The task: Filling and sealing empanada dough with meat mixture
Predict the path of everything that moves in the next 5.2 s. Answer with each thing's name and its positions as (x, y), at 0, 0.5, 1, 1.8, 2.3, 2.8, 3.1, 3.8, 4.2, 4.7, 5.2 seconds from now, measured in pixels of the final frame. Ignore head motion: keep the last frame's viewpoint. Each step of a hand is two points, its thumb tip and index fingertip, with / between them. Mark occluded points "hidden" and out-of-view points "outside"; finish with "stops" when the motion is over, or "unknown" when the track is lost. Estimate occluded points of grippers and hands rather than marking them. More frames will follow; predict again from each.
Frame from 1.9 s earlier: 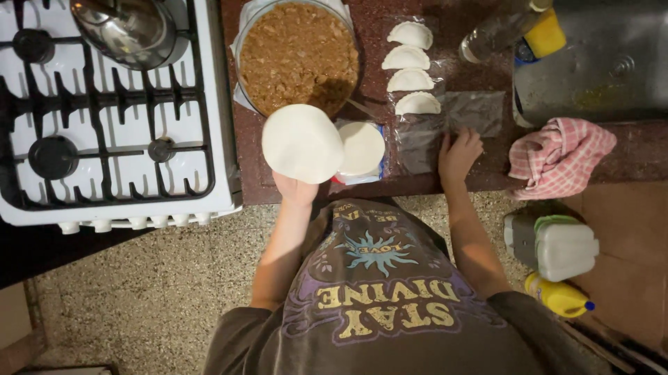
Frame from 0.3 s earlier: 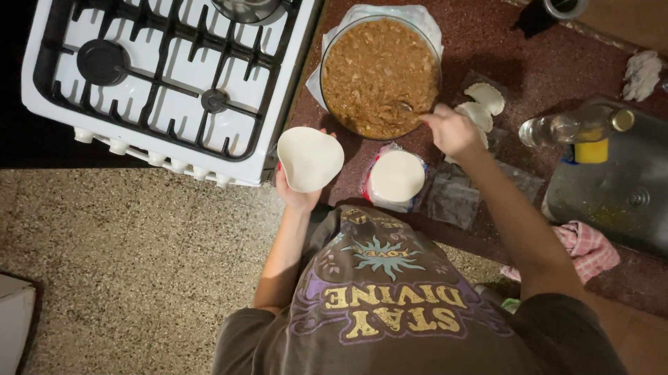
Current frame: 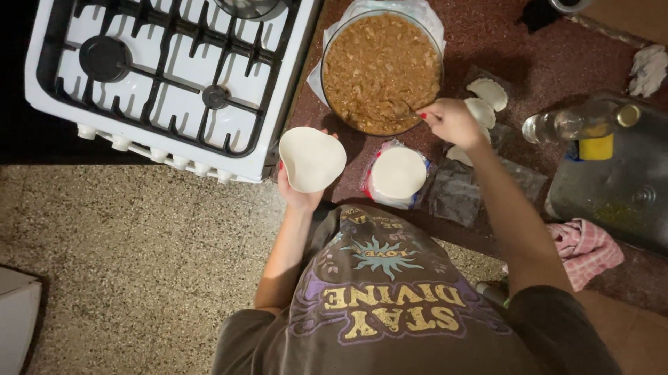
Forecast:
white empanada dough disc: (312, 158) (310, 161) (299, 164) (305, 161) (369, 87) (373, 75) (372, 75) (369, 78) (361, 75) stops
metal spoon: (416, 114) (407, 118) (419, 100) (411, 111) (419, 92) (403, 82) (406, 80) (409, 83) (415, 88) (402, 91) (402, 86)
left hand: (278, 153)/(299, 131) (280, 153)/(299, 134) (273, 155)/(293, 136) (271, 151)/(289, 127) (344, 75)/(363, 66) (349, 65)/(368, 56) (348, 57)/(368, 51) (347, 60)/(368, 54) (333, 69)/(353, 59) (340, 74)/(356, 63) (337, 75)/(354, 60)
right hand: (424, 118)/(421, 116) (418, 119)/(413, 114) (426, 110)/(422, 104) (425, 114)/(421, 108) (429, 107)/(423, 100) (411, 107)/(402, 98) (416, 99)/(408, 93) (428, 95)/(417, 97) (421, 108)/(412, 99) (414, 111)/(403, 105) (417, 102)/(406, 96)

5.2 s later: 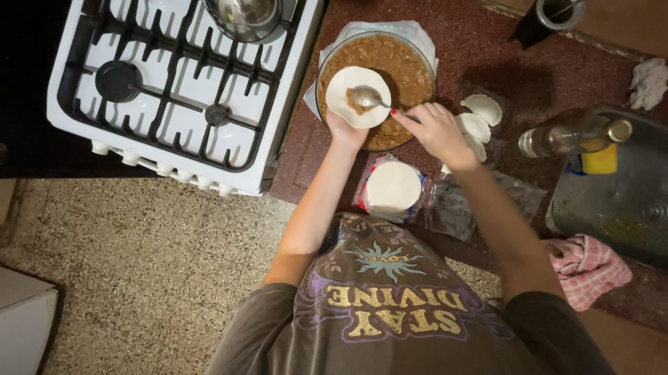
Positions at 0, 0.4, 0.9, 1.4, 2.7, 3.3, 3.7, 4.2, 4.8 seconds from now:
white empanada dough disc: (358, 97) (332, 116) (302, 156) (305, 157) (308, 162) (312, 162) (310, 163) (311, 161) (331, 127)
metal spoon: (386, 106) (423, 102) (411, 122) (413, 121) (405, 132) (392, 128) (396, 129) (390, 131) (412, 121)
left hand: (333, 93)/(349, 79) (299, 115)/(316, 107) (277, 147)/(291, 143) (278, 149)/(293, 145) (280, 153)/(295, 151) (282, 152)/(295, 151) (281, 152)/(294, 152) (280, 148)/(294, 151) (303, 118)/(321, 117)
right hand: (407, 120)/(396, 114) (432, 116)/(422, 109) (428, 133)/(416, 128) (426, 126)/(417, 124) (417, 132)/(414, 127) (402, 133)/(391, 131) (404, 131)/(397, 126) (400, 136)/(393, 129) (426, 130)/(422, 121)

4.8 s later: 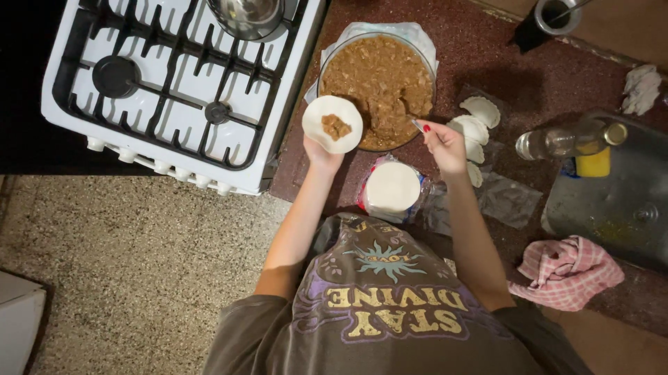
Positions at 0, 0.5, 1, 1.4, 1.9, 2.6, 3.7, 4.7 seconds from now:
white empanada dough disc: (333, 124) (359, 108) (360, 108) (357, 105) (358, 99) (358, 99) (356, 97) (350, 99)
metal spoon: (412, 120) (390, 117) (385, 117) (378, 121) (382, 107) (382, 112) (381, 104) (374, 112)
left hand: (305, 115)/(323, 113) (336, 98)/(356, 87) (336, 96)/(355, 90) (334, 93)/(352, 89) (329, 92)/(346, 81) (332, 94)/(348, 82) (327, 94)/(345, 79) (323, 93)/(340, 81)
right hand: (426, 130)/(422, 121) (405, 131)/(398, 122) (403, 136)/(392, 129) (399, 136)/(388, 130) (399, 123)/(386, 117) (403, 126)/(389, 119) (405, 110)/(390, 106) (393, 124)/(383, 117)

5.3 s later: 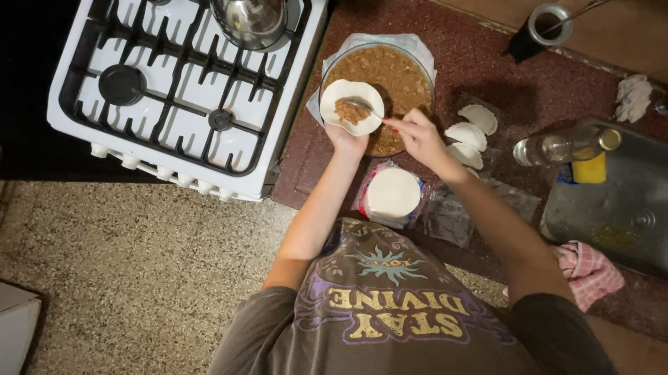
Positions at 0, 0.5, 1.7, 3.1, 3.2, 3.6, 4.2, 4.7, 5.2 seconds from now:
white empanada dough disc: (352, 107) (355, 108) (352, 107) (367, 115) (367, 114) (372, 112) (372, 111) stops
metal spoon: (378, 117) (377, 108) (406, 139) hidden hidden hidden hidden hidden hidden
left hand: (324, 103)/(340, 88) (330, 94)/(348, 92) (320, 111)/(336, 90) (397, 115)/(365, 86) (396, 115)/(367, 87) (389, 114)/(373, 89) (376, 103)/(364, 89) (370, 99)/(362, 88) (389, 104)/(377, 94)
right hand: (396, 126)/(384, 120) (400, 108)/(387, 112) (411, 145)/(420, 143) (391, 106)/(394, 106) (392, 105)/(396, 106) (390, 106)/(405, 103) (390, 106)/(395, 101) (396, 104)/(402, 91) (399, 109)/(402, 93)

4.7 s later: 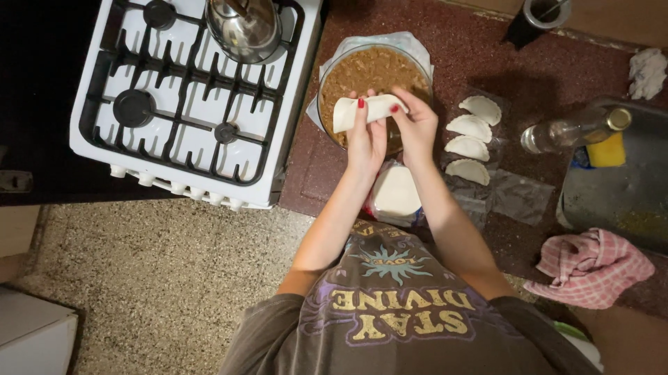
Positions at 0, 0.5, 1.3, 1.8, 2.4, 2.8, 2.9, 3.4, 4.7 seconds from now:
white empanada dough disc: (369, 110) (366, 109) (377, 115) (376, 112) (386, 114) (385, 108) (385, 109) (376, 102) (376, 102)
left hand: (364, 101)/(356, 91) (384, 105)/(371, 96) (402, 123)/(382, 92) (397, 120)/(372, 95) (389, 117)/(383, 101) (376, 100)/(369, 93) (374, 99)/(369, 93) (372, 90)/(367, 83) (377, 97)/(328, 66)
right hand: (391, 104)/(396, 90) (394, 109)/(396, 92) (396, 110)/(393, 100) (395, 106)/(393, 104) (398, 104)/(398, 104) (391, 100)/(391, 89) (386, 101)/(386, 89) (381, 89)/(377, 85) (381, 92)/(390, 71)

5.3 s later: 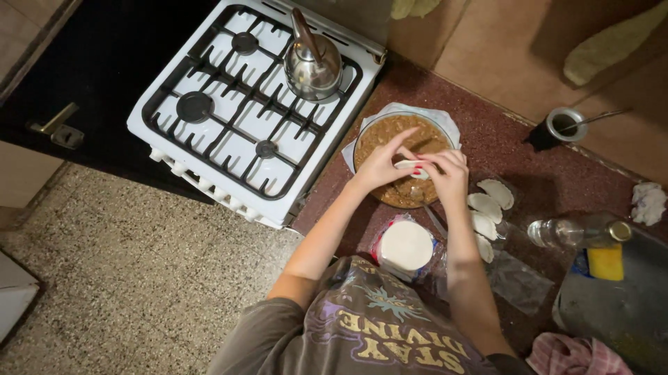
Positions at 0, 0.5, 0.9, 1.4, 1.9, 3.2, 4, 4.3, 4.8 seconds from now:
white empanada dough disc: (412, 169) (412, 167) (415, 161) (422, 159) (443, 150) (428, 180) (420, 182) (420, 185) (427, 187)
left hand: (417, 175)/(418, 126) (416, 160)/(403, 119) (414, 158)/(407, 128) (412, 157)/(401, 133) (428, 159)/(415, 122) (424, 182)/(423, 183) (417, 192)/(415, 178) (426, 212)/(412, 177) (431, 214)/(423, 180)
right hand: (419, 163)/(421, 155) (423, 165)/(425, 158) (423, 158)/(425, 151) (437, 156)/(438, 151) (472, 158)/(466, 152) (465, 201)/(468, 192) (435, 210)/(441, 206) (433, 209)/(456, 213) (436, 216)/(439, 214)

